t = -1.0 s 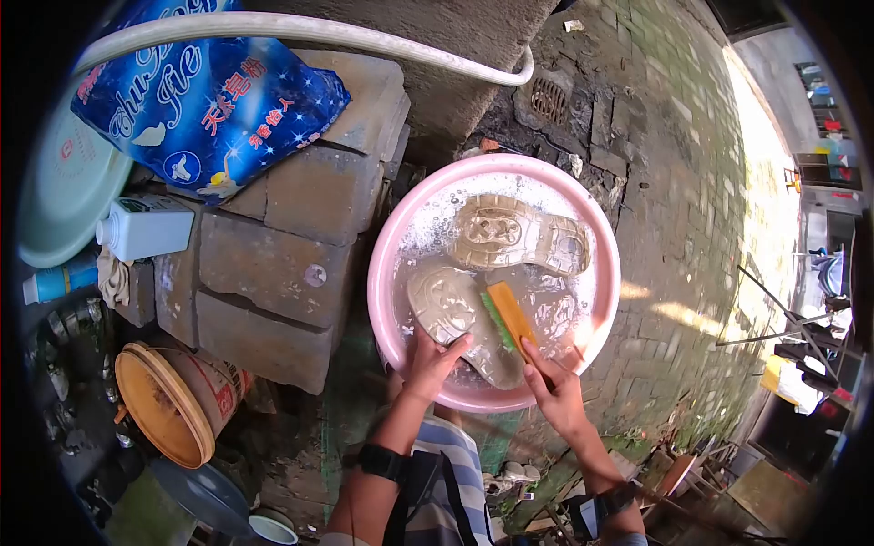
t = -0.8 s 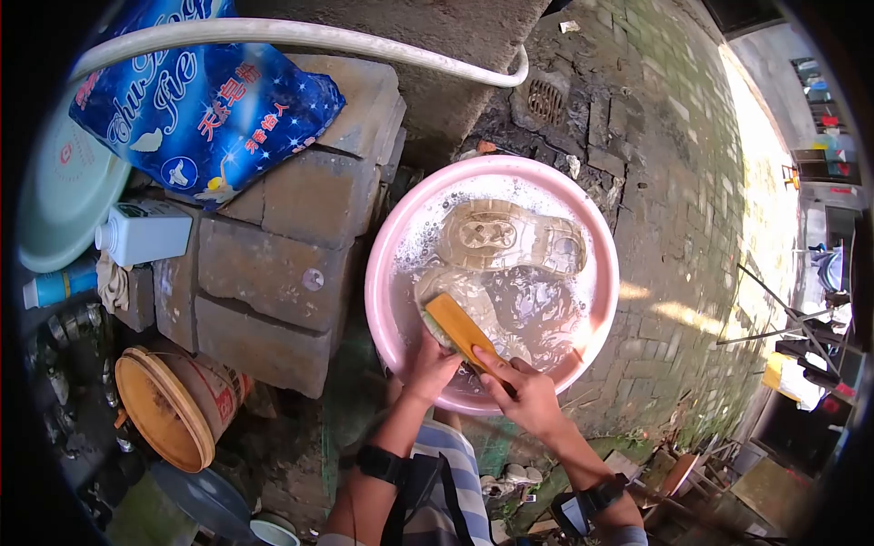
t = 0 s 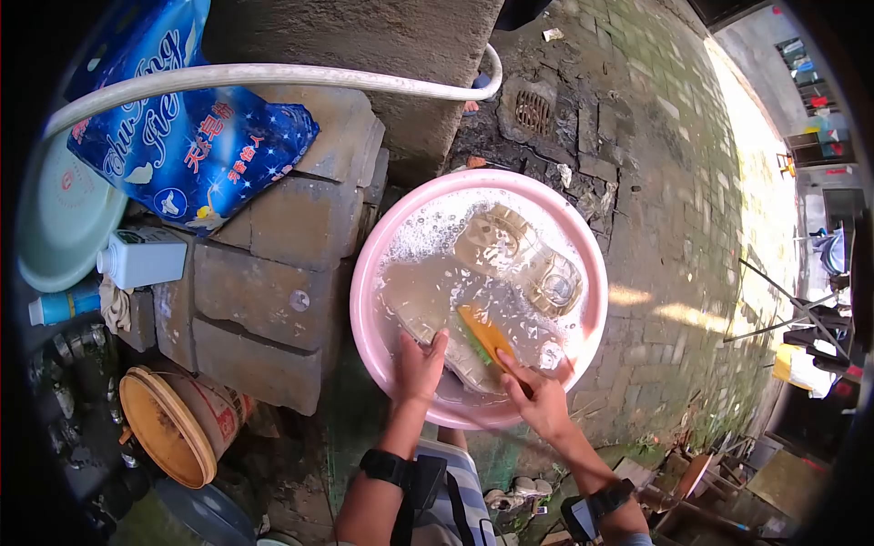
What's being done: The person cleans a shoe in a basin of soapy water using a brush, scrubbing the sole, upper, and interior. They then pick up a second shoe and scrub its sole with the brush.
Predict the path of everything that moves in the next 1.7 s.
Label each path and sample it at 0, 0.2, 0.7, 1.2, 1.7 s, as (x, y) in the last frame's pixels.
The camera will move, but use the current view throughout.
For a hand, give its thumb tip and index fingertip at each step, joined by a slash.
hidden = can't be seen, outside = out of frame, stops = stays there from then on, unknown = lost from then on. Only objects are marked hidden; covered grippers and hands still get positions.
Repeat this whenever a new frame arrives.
beige shoe: (440, 325) (442, 326) (470, 341) (477, 339) (487, 343)
orange scrub brush with green bristles: (485, 337) (486, 343) (515, 326) (553, 318) (560, 312)
left hand: (442, 331)/(427, 328) (441, 334)/(427, 336) (465, 354)/(439, 328) (465, 365)/(444, 323) (476, 367)/(461, 318)
right hand: (506, 381)/(503, 354) (496, 373)/(494, 347) (530, 371)/(532, 346) (560, 376)/(565, 347) (559, 372)/(563, 346)

